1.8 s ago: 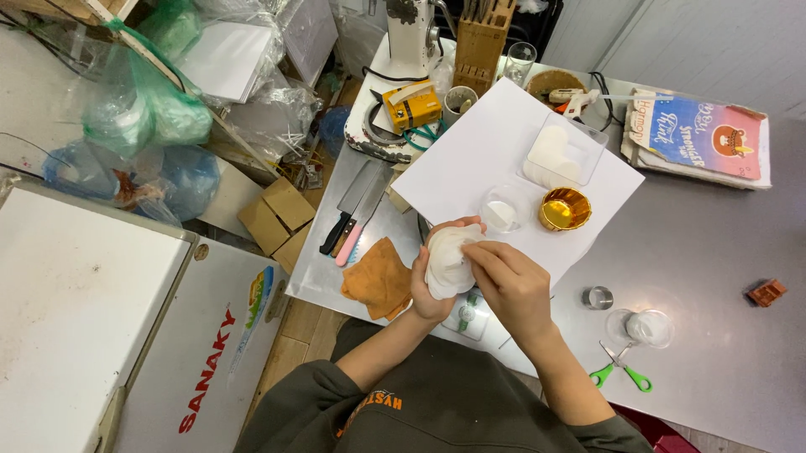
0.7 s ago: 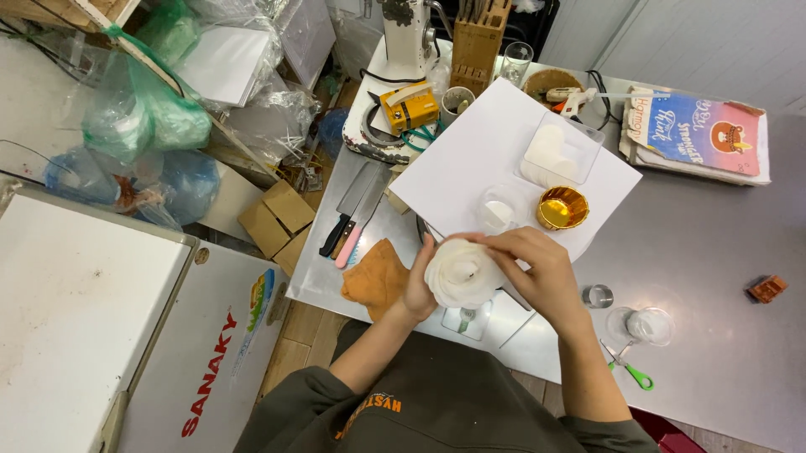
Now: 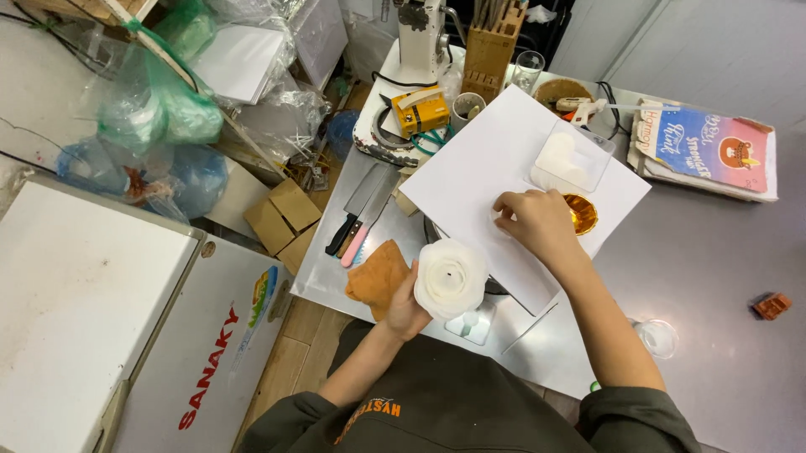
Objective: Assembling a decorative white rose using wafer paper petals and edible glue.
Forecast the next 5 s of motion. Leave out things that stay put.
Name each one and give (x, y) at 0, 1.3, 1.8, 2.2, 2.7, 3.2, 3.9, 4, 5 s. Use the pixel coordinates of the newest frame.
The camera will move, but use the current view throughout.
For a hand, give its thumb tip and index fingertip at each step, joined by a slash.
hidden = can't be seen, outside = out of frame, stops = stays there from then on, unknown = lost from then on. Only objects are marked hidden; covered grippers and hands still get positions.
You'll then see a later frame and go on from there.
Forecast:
white wafer paper rose: (451, 278) (464, 288) (466, 295) (468, 295) (466, 281) (475, 274) (464, 268) (467, 267) (439, 267)
white wafer paper petal: hidden (484, 266) (471, 281) (475, 276) (471, 269) (480, 261) hidden hidden hidden
left hand: (417, 263)/(454, 259) (465, 322)/(454, 246) (471, 328)/(453, 255) (473, 330)/(460, 256) (429, 267)/(469, 232) (438, 259)/(473, 245) (437, 252)/(472, 236) (437, 253)/(469, 238) (413, 251)/(451, 238)
right hand: (498, 223)/(501, 213) (496, 272)/(504, 267) (494, 293)/(484, 279) (491, 286)/(489, 273) (490, 285)/(481, 262) (489, 266)/(491, 258) (503, 261)/(509, 240) (502, 261)/(509, 239) (503, 235)/(502, 217)

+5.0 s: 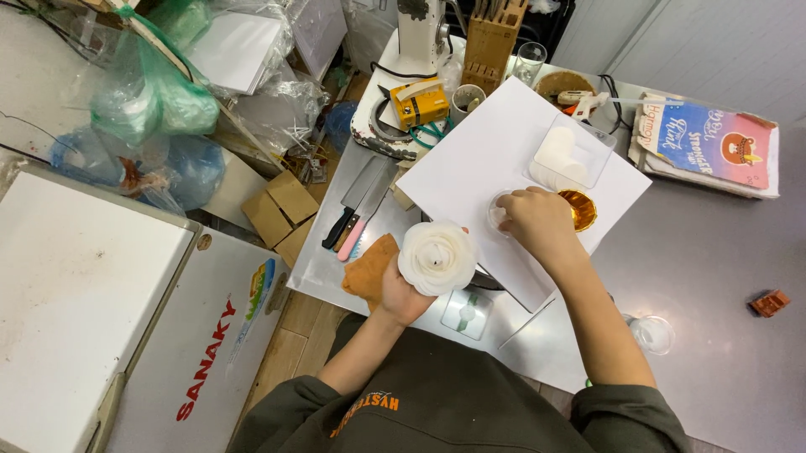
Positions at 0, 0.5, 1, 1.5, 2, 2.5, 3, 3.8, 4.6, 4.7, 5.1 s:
white wafer paper rose: (437, 258) (437, 257) (438, 257) (439, 256) (454, 262) (455, 264) (456, 257) (461, 266) stops
white wafer paper petal: hidden hidden (506, 199) (505, 198) (484, 230) (490, 234) (504, 235) (466, 256) (519, 223) (512, 224) (490, 232)
left hand: (412, 242)/(450, 229) (412, 246)/(448, 231) (411, 244)/(447, 229) (412, 243)/(447, 232) (423, 246)/(466, 234) (422, 246)/(462, 242) (422, 247)/(457, 239) (433, 251)/(467, 242) (425, 250)/(463, 243) stops
right hand: (502, 226)/(501, 209) (514, 211)/(514, 213) (516, 203)/(518, 195) (512, 205)/(517, 195) (494, 230)/(502, 225) (494, 243)/(501, 233) (521, 242)/(523, 233) (489, 256)/(480, 244) (520, 232)/(521, 217) (512, 235)/(516, 213) (496, 272)/(485, 226)

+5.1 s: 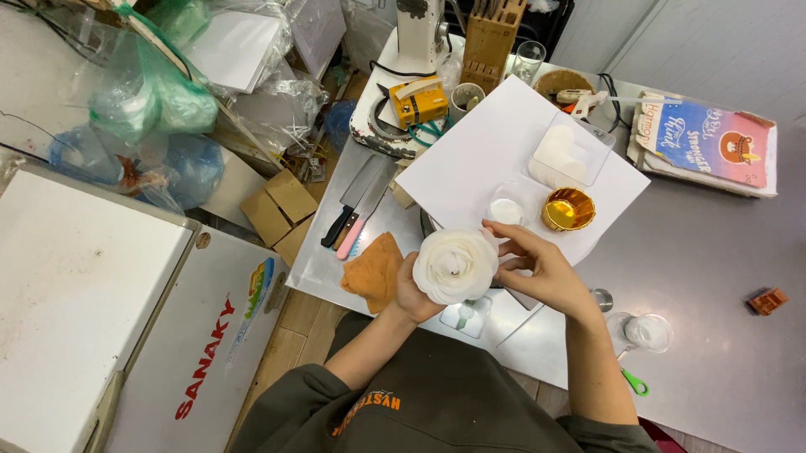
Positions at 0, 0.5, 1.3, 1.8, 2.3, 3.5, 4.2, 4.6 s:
white wafer paper rose: (455, 266) (462, 263) (458, 272) (457, 269) (455, 273) (464, 278) (437, 273) (439, 274)
white wafer paper petal: (489, 234) (500, 242) (473, 249) (489, 257) (462, 263) (487, 253) hidden hidden
left hand: (421, 248)/(466, 241) (429, 246)/(472, 229) (425, 239)/(469, 229) (375, 269)/(420, 262) (423, 239)/(478, 236) (429, 242)/(476, 245) (408, 261)/(438, 255) (408, 261)/(440, 256)
right hand: (494, 274)/(483, 228) (504, 256)/(502, 231) (491, 251)/(487, 239) (501, 259)/(500, 253) (475, 267)/(476, 258) (491, 260)/(493, 248) (509, 213)/(513, 210) (511, 217)/(512, 212)

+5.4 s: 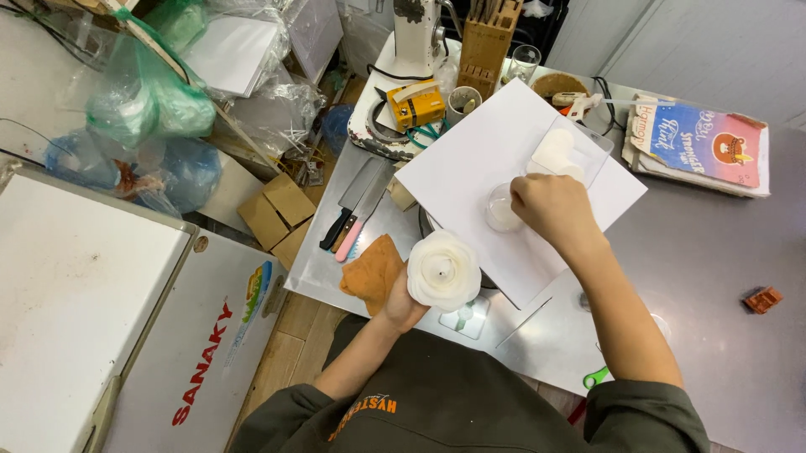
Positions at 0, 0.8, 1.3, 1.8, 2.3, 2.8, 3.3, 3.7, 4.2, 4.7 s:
white wafer paper rose: (443, 271) (456, 280) (457, 282) (458, 285) (461, 267) (467, 258) (467, 273) (441, 267) stops
white wafer paper petal: (506, 199) (471, 260) (456, 267) (456, 264) hidden hidden hidden hidden hidden hidden
left hand: (412, 259)/(441, 252) (428, 254)/(468, 244) (430, 255)/(476, 246) (433, 256)/(476, 250) (422, 242)/(465, 239) (424, 240)/(461, 235) (432, 241)/(475, 247) (409, 244)/(447, 242) (404, 244)/(440, 242) (403, 242)/(440, 238)
right hand: (519, 199)/(525, 204) (488, 269)/(486, 260) (481, 278)/(466, 265) (479, 275)/(466, 262) (495, 258)/(492, 237) (500, 267)/(503, 242) (499, 249)/(489, 230) (506, 206)/(507, 197) (502, 216)/(503, 206) (518, 197)/(505, 177)

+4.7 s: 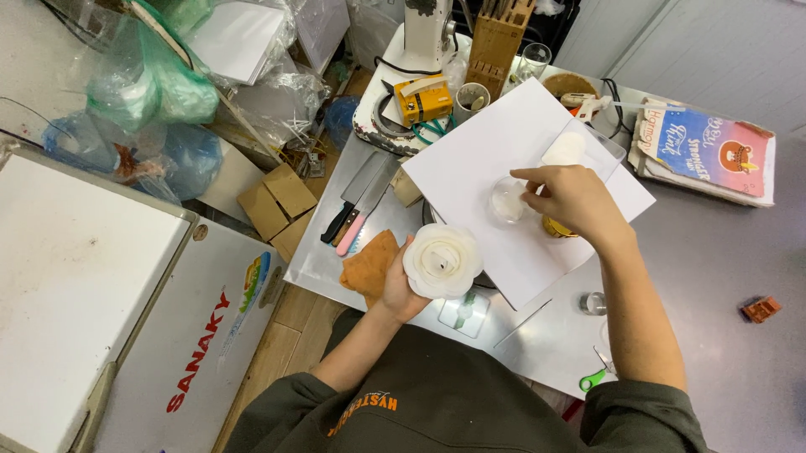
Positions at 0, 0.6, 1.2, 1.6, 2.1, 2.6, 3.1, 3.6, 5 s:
white wafer paper rose: (442, 262) (447, 262) (450, 268) (448, 270) (444, 273) (447, 261) (452, 261) (453, 259) (459, 265)
white wafer paper petal: (515, 190) (509, 226) (499, 242) (497, 244) (495, 252) (505, 231) (510, 245) (465, 250) (493, 225)
left hand: (409, 238)/(446, 235) (412, 235)/(453, 234) (418, 237)/(463, 240) (420, 236)/(465, 239) (417, 234)/(466, 234) (411, 238)/(455, 233) (416, 254)/(454, 233) (424, 250)/(455, 232) (427, 252)/(465, 240)
right hand: (528, 197)/(516, 176) (515, 229)/(508, 192) (501, 253)/(491, 221) (498, 254)/(492, 228) (498, 257)/(487, 243) (508, 244)/(518, 240) (521, 248)/(513, 235) (483, 260)/(476, 245) (490, 235)/(486, 221)

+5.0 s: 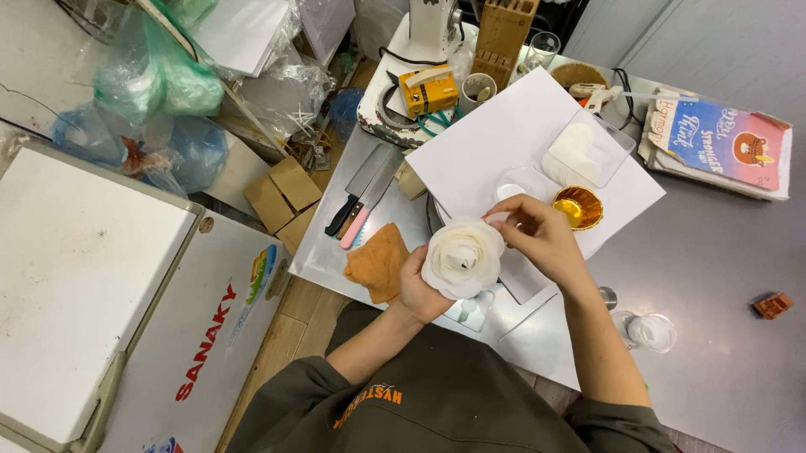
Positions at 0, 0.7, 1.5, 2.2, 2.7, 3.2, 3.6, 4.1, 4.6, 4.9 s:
white wafer paper rose: (462, 258) (453, 248) (461, 260) (450, 266) (462, 260) (469, 264) (468, 268) (468, 270) (474, 275) (474, 276)
white wafer paper petal: (496, 218) (525, 236) (499, 250) (471, 270) (493, 249) (513, 246) (479, 249) (476, 256) (473, 261) (471, 262)
left hand: (431, 244)/(468, 233) (421, 239)/(458, 224) (435, 237)/(475, 212) (422, 241)/(458, 201) (427, 245)/(468, 239) (434, 242)/(474, 239) (434, 244)/(477, 243) (437, 245)/(482, 241) (449, 249)/(489, 244) (447, 252)/(484, 249)
right hand: (493, 227)/(490, 213) (525, 243)/(525, 232) (498, 257)/(498, 248) (478, 277)/(476, 271) (500, 252)/(502, 244) (526, 245)/(530, 234) (493, 255)/(490, 244) (496, 267)/(486, 253) (494, 267)/(484, 257) (491, 273)/(480, 259)

